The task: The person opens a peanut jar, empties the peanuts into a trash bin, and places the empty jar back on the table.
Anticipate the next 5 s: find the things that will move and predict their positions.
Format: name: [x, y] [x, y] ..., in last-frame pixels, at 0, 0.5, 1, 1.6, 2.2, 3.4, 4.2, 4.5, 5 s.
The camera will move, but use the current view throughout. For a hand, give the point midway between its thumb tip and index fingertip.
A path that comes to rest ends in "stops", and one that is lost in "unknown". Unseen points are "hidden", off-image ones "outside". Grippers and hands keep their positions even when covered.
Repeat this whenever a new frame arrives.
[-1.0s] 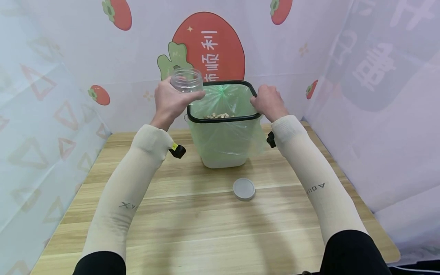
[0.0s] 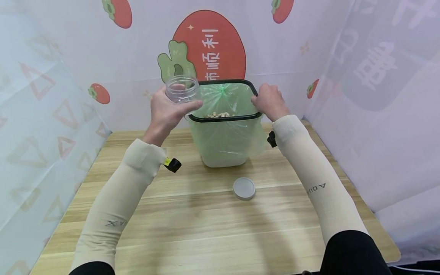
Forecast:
clear jar: [183, 91] [183, 98] [183, 107] [184, 121] [187, 137] [206, 168] [211, 179] [215, 180] [218, 180]
left hand: [190, 94] [190, 102] [191, 110] [193, 124] [196, 140] [211, 170] [215, 182] [216, 183] [219, 182]

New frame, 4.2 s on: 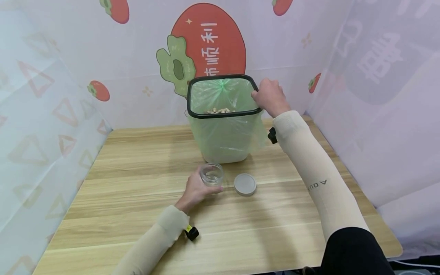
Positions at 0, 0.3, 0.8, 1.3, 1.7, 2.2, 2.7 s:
left hand: [215, 179] [217, 180] [220, 179] [217, 179] [212, 178] [210, 178] [199, 167]

